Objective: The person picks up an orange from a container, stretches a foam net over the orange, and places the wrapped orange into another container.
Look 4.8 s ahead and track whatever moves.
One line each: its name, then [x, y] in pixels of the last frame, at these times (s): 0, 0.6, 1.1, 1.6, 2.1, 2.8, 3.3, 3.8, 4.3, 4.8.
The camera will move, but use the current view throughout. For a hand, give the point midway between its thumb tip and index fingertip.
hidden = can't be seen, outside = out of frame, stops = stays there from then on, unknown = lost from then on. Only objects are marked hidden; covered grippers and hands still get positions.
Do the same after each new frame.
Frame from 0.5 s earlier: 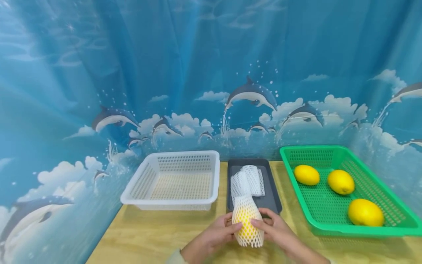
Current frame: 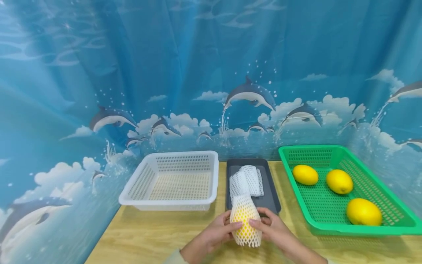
yellow citrus fruit in white foam net: [245, 222] [243, 219] [235, 208] [210, 188] [185, 176] [168, 174] [158, 171] [151, 171] [152, 175] [153, 178]
left hand: [241, 218] [238, 214] [229, 205] [202, 190] [178, 175] [161, 171] [152, 168] [143, 168] [147, 174] [149, 180]
right hand: [252, 215] [250, 212] [250, 202] [240, 195] [223, 189] [208, 192] stops

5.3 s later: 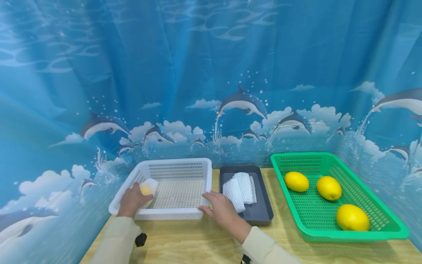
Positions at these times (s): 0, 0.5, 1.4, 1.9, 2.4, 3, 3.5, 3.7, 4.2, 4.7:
yellow citrus fruit in white foam net: [147, 190] [150, 193] [151, 193] [144, 199] stops
left hand: [142, 191] [144, 195] [147, 194] [148, 186] [151, 181] [178, 179] [207, 183] [220, 184] [248, 189] [270, 195]
right hand: [199, 201] [199, 201] [199, 201] [199, 202] [203, 204] [228, 199] [255, 193] [264, 191] [282, 188] [298, 187]

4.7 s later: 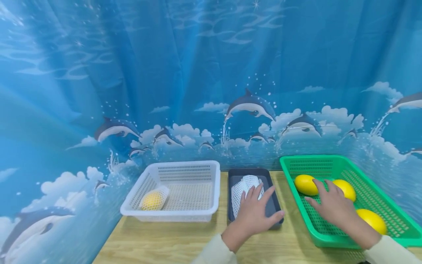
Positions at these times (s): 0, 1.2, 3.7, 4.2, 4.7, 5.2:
yellow citrus fruit: [370, 222] [370, 222] hidden hidden hidden [323, 203]
left hand: [280, 198] [310, 214] [315, 223] unknown

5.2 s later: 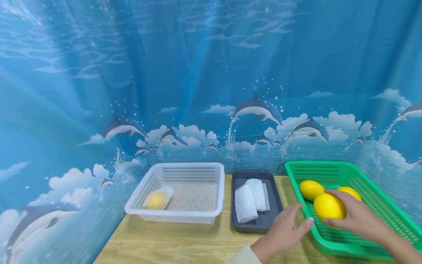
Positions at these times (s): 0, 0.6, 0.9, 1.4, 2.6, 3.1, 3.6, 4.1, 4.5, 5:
yellow citrus fruit: [330, 209] [307, 206] [295, 209] [282, 211] [270, 218] [265, 226] [260, 233] [257, 239] [256, 246] [256, 248]
left hand: [308, 211] [293, 198] [286, 197] [280, 204] [260, 201] [266, 228] [262, 232] [257, 235] [256, 240] [256, 244]
right hand: [323, 206] [302, 207] [291, 210] [281, 211] [271, 211] [270, 212] [264, 224] [261, 231] [259, 237] [259, 240]

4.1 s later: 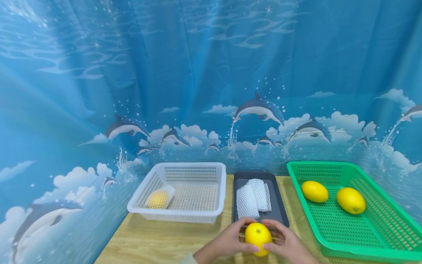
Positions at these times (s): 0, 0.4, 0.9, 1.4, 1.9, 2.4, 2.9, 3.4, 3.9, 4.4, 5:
yellow citrus fruit: [258, 239] [257, 245] [257, 248] stops
left hand: [258, 235] [257, 240] [257, 243] [257, 245] [257, 246] [257, 247] [257, 248] [258, 246] stops
right hand: [262, 231] [260, 237] [260, 240] [260, 240] [261, 229] [251, 213] [248, 209] [247, 211] [246, 212] [246, 213] [248, 209]

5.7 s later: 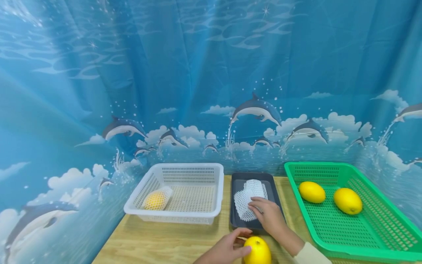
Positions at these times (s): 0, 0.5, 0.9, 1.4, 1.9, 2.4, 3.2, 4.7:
white foam net sleeve: [245, 205] [244, 206] [245, 204] [245, 195] [244, 188] [253, 194] [246, 197] [247, 207]
left hand: [251, 240] [246, 221] [245, 216] [240, 209] [238, 203] [242, 209] [243, 212] [242, 216]

